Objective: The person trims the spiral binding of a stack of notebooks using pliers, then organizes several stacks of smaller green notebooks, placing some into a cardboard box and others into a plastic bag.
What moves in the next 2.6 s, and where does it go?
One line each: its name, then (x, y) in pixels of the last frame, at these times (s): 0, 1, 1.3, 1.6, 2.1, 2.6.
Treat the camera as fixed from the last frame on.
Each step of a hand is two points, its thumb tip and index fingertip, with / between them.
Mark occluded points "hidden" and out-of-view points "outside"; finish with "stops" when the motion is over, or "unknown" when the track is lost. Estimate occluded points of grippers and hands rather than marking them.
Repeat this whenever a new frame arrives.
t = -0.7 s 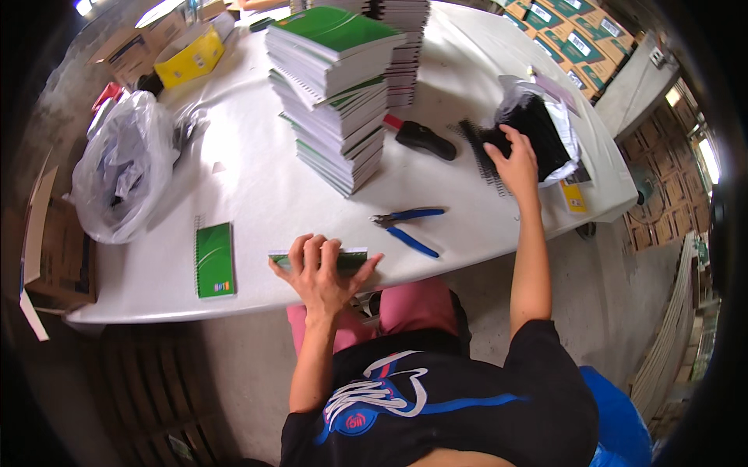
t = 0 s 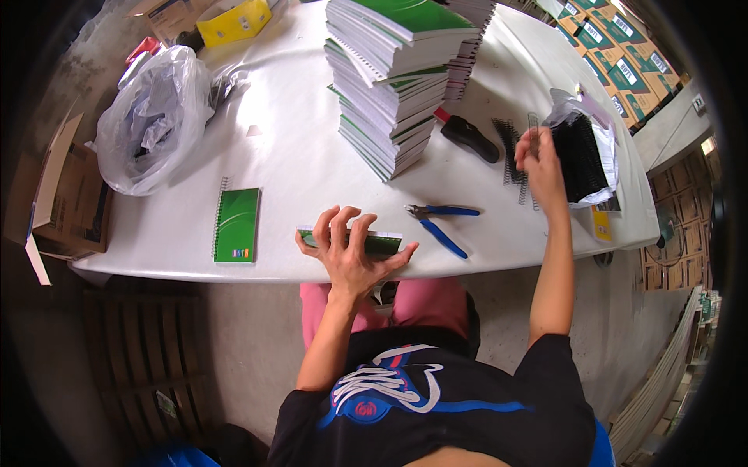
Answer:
small green notebook: (351, 243) (359, 240) (356, 234) (363, 233) (375, 236) (359, 247)
black spiral binding coil: (534, 152) (434, 239) (430, 228) (438, 227) (452, 237) (433, 250)
black handheld tool with red tip: (469, 137) (469, 137) (469, 137) (469, 137) (464, 132) (447, 225)
left hand: (405, 238)/(375, 226) (409, 246)/(369, 223) (403, 237)/(368, 216) (405, 238)/(378, 211) (409, 245)/(368, 231) (392, 257)/(351, 243)
right hand: (519, 155)/(516, 137) (413, 242)/(403, 222) (417, 242)/(404, 222) (422, 230)/(411, 220) (472, 159)/(471, 136) (437, 230)/(430, 213)

